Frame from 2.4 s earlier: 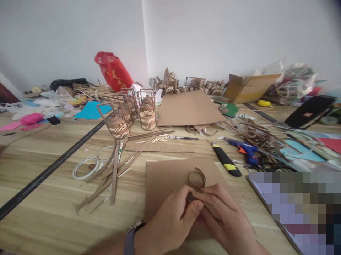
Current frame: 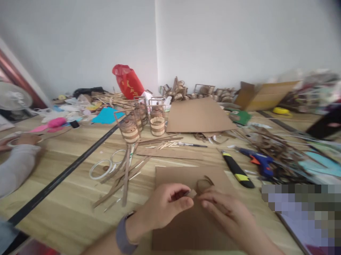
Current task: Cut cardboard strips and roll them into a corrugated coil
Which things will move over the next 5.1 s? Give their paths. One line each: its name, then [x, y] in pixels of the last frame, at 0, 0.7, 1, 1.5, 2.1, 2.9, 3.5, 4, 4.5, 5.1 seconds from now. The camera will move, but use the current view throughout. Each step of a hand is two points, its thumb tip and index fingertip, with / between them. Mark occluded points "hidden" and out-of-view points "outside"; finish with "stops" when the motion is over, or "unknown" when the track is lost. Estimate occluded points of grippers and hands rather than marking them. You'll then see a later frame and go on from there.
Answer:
blue cap with corrugated cardboard coil: [191, 193] [120, 162] [131, 166] [153, 173] [177, 186] [200, 210] [195, 203] [194, 205] [197, 210] [192, 195]
thin white tape roll: hidden hidden hidden hidden [304, 183] [195, 180] [187, 178] [185, 177] [188, 181] [184, 184]
small white piece of tape with backing: hidden hidden hidden hidden hidden hidden [200, 193] hidden hidden [211, 181]
left hand: [198, 199]/[194, 198] [126, 162]/[126, 163] [137, 168]/[135, 166] [159, 177]/[157, 172] [182, 190]/[183, 186] [213, 224]/[204, 214] [202, 214]/[197, 205] [195, 213]/[194, 203] [200, 222]/[198, 207] [200, 204]/[197, 193]
right hand: [204, 201]/[200, 205] [213, 204]/[206, 205] [277, 195]/[265, 190] unknown

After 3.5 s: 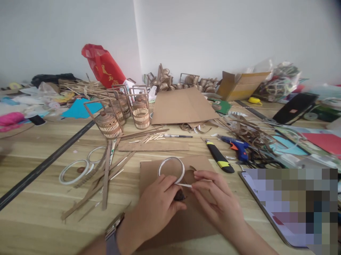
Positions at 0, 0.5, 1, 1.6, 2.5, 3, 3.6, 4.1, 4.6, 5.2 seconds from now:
blue cap with corrugated cardboard coil: [180, 196] [179, 196] [182, 200] [177, 188] [185, 197] [185, 197] [185, 198] [186, 203] [185, 204] [186, 200]
thin white tape roll: [172, 171] [169, 171] [173, 174] [168, 178] [160, 184] stops
small white piece of tape with backing: [184, 185] hidden hidden [195, 172] [192, 198] [189, 197] [188, 197] hidden hidden [190, 200]
left hand: [186, 206]/[182, 197] [180, 204]/[180, 194] [185, 212]/[183, 198] [185, 197]/[182, 185] [195, 212]/[194, 190] [194, 208]/[197, 189] [192, 206]/[192, 188] [190, 214]/[184, 206] [185, 211]/[180, 213] [185, 210]/[177, 209]
right hand: [197, 187]/[192, 187] [196, 186]/[185, 180] [189, 184]/[186, 188] [201, 181]/[198, 172] [196, 195]/[191, 196] [195, 195]/[191, 197] [194, 193]/[190, 195] [191, 198]/[190, 197] [189, 202]/[189, 204] [195, 194]/[187, 186]

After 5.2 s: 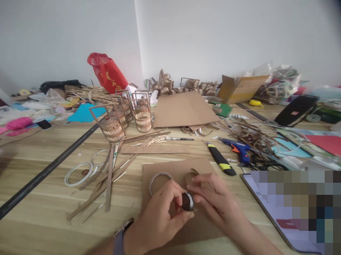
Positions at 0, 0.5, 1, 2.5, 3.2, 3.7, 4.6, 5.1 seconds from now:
blue cap with corrugated cardboard coil: [187, 202] [184, 199] [178, 189] [176, 185] [179, 188] stops
small white piece of tape with backing: [191, 202] [188, 199] [182, 189] [178, 181] hidden hidden hidden hidden
left hand: [186, 212]/[179, 210] [186, 209]/[178, 206] [180, 196]/[172, 194] [177, 184]/[176, 178] [181, 185]/[179, 179] stops

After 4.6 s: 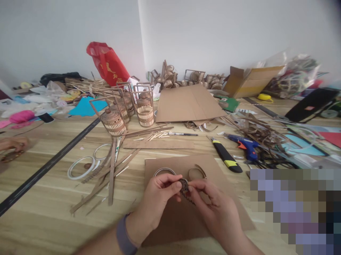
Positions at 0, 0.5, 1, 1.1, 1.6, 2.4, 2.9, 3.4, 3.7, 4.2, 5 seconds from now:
right hand: [191, 187]/[186, 191] [191, 185]/[186, 189] [190, 186]/[185, 190] [191, 185]/[186, 191] [192, 188]/[192, 196] [191, 183]/[186, 189] [192, 183]/[187, 189] [192, 185]/[185, 188] [192, 185]/[190, 193] [196, 183]/[194, 188] [194, 189]/[192, 195]

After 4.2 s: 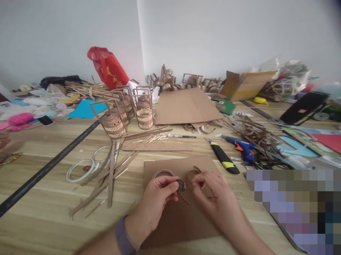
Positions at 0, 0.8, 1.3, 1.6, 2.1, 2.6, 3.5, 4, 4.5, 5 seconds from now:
blue cap with corrugated cardboard coil: [181, 186] [183, 187] [181, 184] [180, 184] [181, 185] [183, 187] [188, 196] [185, 191] [181, 184] [181, 186]
small white piece of tape with backing: hidden hidden hidden hidden hidden [187, 187] [223, 161] [240, 195] stops
left hand: [184, 184]/[180, 179] [186, 186]/[183, 180] [184, 182]/[181, 178] [184, 182]/[181, 177] [183, 184]/[182, 179] [186, 186]/[182, 181] [189, 195]/[174, 191] [187, 190]/[173, 188] [183, 183]/[172, 182] [183, 184]/[166, 186]
right hand: [195, 184]/[192, 189] [192, 190]/[191, 196] [188, 186]/[189, 191] [189, 184]/[185, 189] [189, 187]/[187, 194] [196, 190]/[193, 196] [229, 162]/[223, 161] [234, 162]/[232, 167] [190, 214]/[192, 204] [199, 202]/[191, 207]

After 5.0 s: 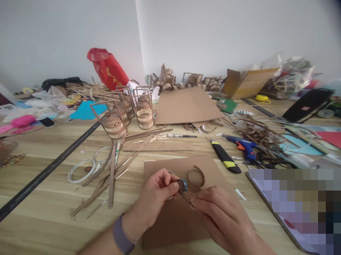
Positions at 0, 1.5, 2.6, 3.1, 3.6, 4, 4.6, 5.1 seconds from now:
blue cap with corrugated cardboard coil: [181, 186] [192, 203] [201, 223] [203, 234] [151, 195] [125, 184] [153, 201] [182, 219]
curled cardboard strip: [196, 178] [196, 178] [196, 178] [198, 178] [217, 175] hidden hidden hidden
long straight cardboard strip: [112, 174] [112, 174] [112, 174] [112, 174] [112, 174] [112, 174] [112, 169] [174, 186]
left hand: [183, 184]/[166, 187] [192, 200]/[179, 195] [201, 230]/[205, 225] outside/[207, 238] [157, 199]/[156, 193] [129, 184]/[128, 186] [119, 173]/[121, 180] [184, 231]/[183, 207]
right hand: [200, 202]/[191, 207] [194, 215]/[184, 197] [198, 228]/[187, 204] [203, 183]/[204, 190] [225, 177]/[230, 186] [233, 155]/[239, 134] [212, 176]/[204, 166] [200, 190]/[190, 176]

